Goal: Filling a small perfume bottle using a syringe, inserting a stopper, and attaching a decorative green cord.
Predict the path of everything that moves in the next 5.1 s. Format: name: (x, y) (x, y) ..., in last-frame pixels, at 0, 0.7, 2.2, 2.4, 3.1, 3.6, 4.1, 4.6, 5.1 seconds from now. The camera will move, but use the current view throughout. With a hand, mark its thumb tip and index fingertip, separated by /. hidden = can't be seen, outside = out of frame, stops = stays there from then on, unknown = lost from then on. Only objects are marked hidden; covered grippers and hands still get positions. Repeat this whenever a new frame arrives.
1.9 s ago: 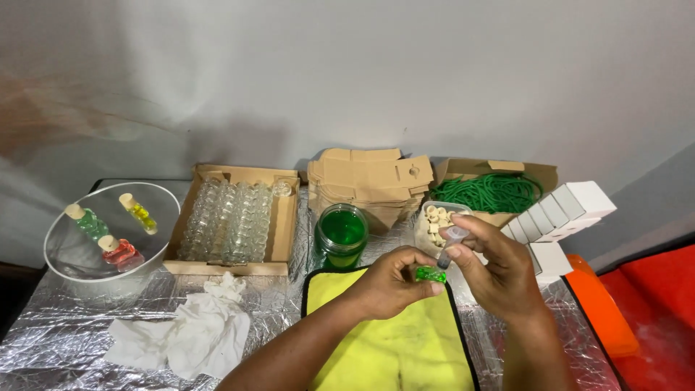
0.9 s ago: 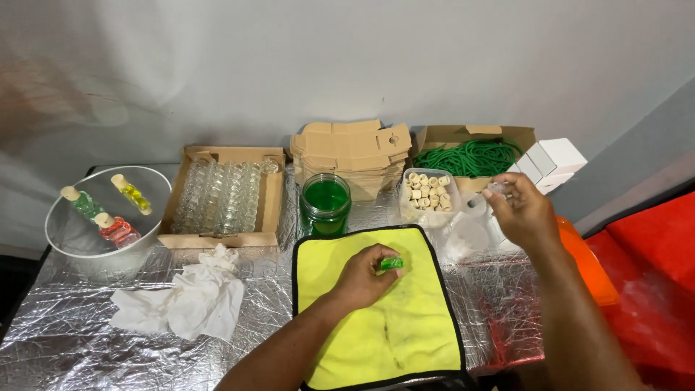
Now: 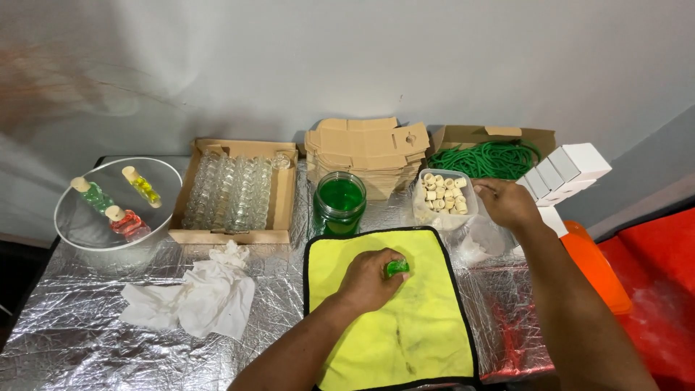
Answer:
right hand: (481, 188)/(474, 184) (475, 250)/(479, 238) (483, 245)/(478, 238) (485, 245)/(478, 245) (488, 241)/(480, 239) (493, 243)/(489, 244) (489, 239)/(480, 242) (491, 240)/(485, 240) (488, 232)/(493, 244)

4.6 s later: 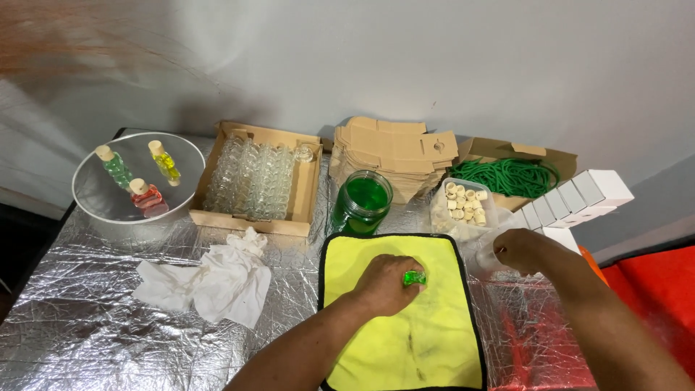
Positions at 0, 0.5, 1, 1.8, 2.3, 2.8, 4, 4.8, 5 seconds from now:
small glass bottle of green liquid: (414, 279) (413, 277) (411, 265) (405, 255) (405, 255) (404, 255) (402, 255) stops
tiny clear plastic stopper: hidden hidden (445, 253) (412, 247) (413, 249) (412, 249) (411, 249) (407, 241) (407, 243)
left hand: (419, 286)/(420, 273) (422, 285)/(421, 275) (421, 270)/(417, 256) (417, 263)/(414, 250) (416, 264)/(412, 253) (417, 261)/(413, 249) (414, 260)/(411, 248) (414, 251)/(410, 245) (417, 254)/(412, 248)
right hand: (505, 256)/(498, 255) (506, 247)/(509, 259) (450, 257)/(444, 244) (418, 248)/(414, 237) (419, 251)/(413, 240) (420, 247)/(412, 241) (419, 252)/(414, 240) (426, 251)/(419, 232) (434, 248)/(423, 235)

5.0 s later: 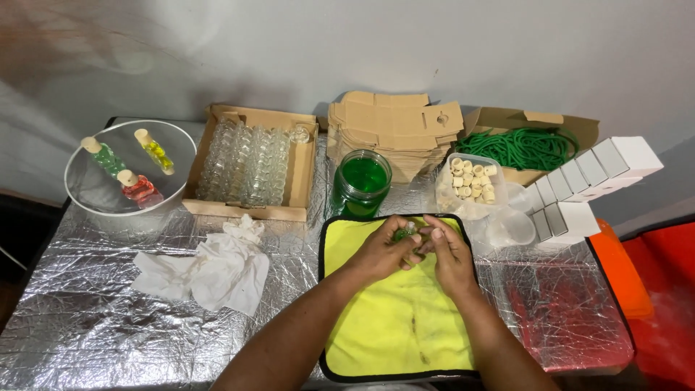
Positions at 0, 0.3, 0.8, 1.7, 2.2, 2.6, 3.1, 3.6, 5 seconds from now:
small glass bottle of green liquid: (403, 234) (409, 239) (416, 224) (413, 232) (409, 225) (419, 225) (420, 195) hidden (435, 243)
left hand: (421, 238)/(416, 230) (418, 231)/(423, 225) (422, 200)/(435, 214) (419, 212)/(425, 226) (408, 197)/(425, 218) (419, 203)/(430, 218) (401, 166)/(432, 189) (462, 230)/(471, 247) (431, 247)/(447, 276)
right hand: (440, 230)/(428, 216) (434, 230)/(415, 225) (436, 230)/(418, 234) (435, 229)/(413, 234) (441, 226)/(418, 233) (437, 229)/(417, 243) (431, 230)/(420, 248) (416, 252)/(428, 261) (429, 237)/(410, 231)

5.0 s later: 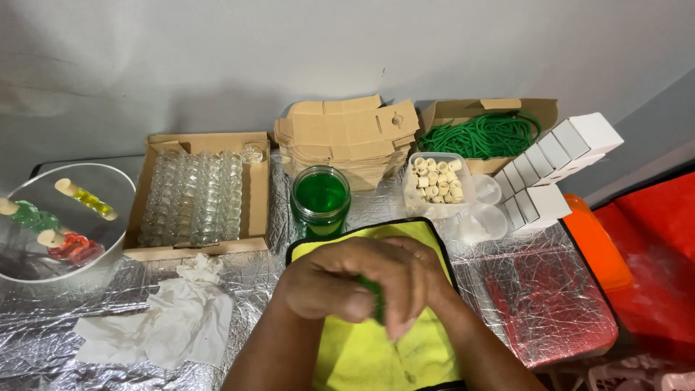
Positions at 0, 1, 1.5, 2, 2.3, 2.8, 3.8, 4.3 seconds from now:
small glass bottle of green liquid: (372, 298) (414, 273) (385, 265) (398, 225) (396, 215) (393, 200) (409, 242) (402, 231)
left hand: (365, 309)/(392, 333) (447, 289)/(435, 288) (389, 250)/(420, 263) (378, 186)/(420, 216) (438, 225)/(441, 233) (375, 170)/(407, 178) (392, 208)/(437, 247) (449, 278)/(470, 287)
right hand: (399, 246)/(379, 243) (383, 260)/(378, 242) (388, 279)/(387, 251) (380, 253)/(384, 250) (382, 254)/(377, 245) (384, 253)/(377, 244) (387, 252)/(379, 247) (391, 256)/(384, 254)

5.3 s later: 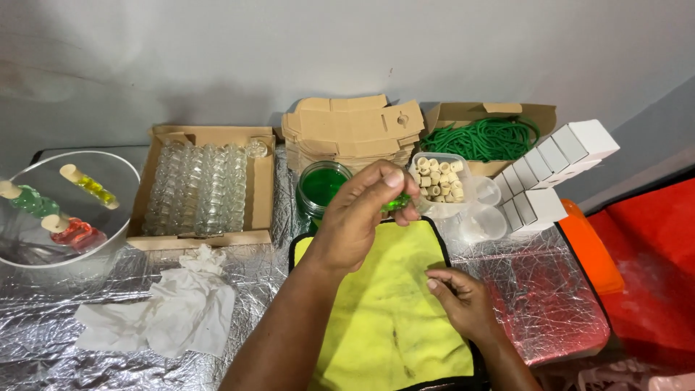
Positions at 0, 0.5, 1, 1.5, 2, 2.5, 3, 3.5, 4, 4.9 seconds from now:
small glass bottle of green liquid: (397, 201) (399, 198) (399, 197) (326, 163) (326, 167) (391, 203) (383, 195) (376, 187) (317, 164) (344, 172)
left hand: (398, 178)/(409, 192) (422, 194)/(422, 206) (403, 165)/(417, 189) (290, 134)/(325, 148) (288, 139)/(327, 151) (385, 176)/(413, 199) (449, 232)/(447, 256) (368, 158)/(393, 178) (280, 146)/(314, 146) (331, 149)/(360, 162)

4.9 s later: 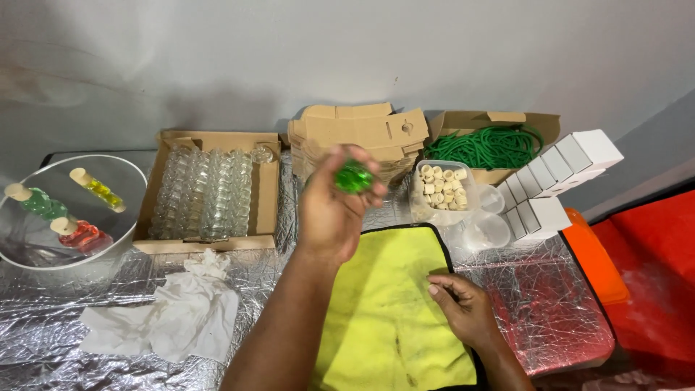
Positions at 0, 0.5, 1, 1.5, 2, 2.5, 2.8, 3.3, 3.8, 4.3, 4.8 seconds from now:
small glass bottle of green liquid: (352, 177) (331, 168) (371, 200) (411, 230) (323, 164) (410, 224) (333, 169) (401, 207) (362, 187) (325, 167) (404, 206)
left hand: (340, 154)/(368, 168) (297, 148)/(332, 149) (446, 255)/(445, 275) (425, 209)/(433, 230) (294, 143)/(323, 145) (414, 203)/(428, 220) (306, 145)/(338, 150) (404, 185)/(424, 204) (440, 249)/(440, 265) (297, 144)/(327, 149) (400, 183)/(423, 200)

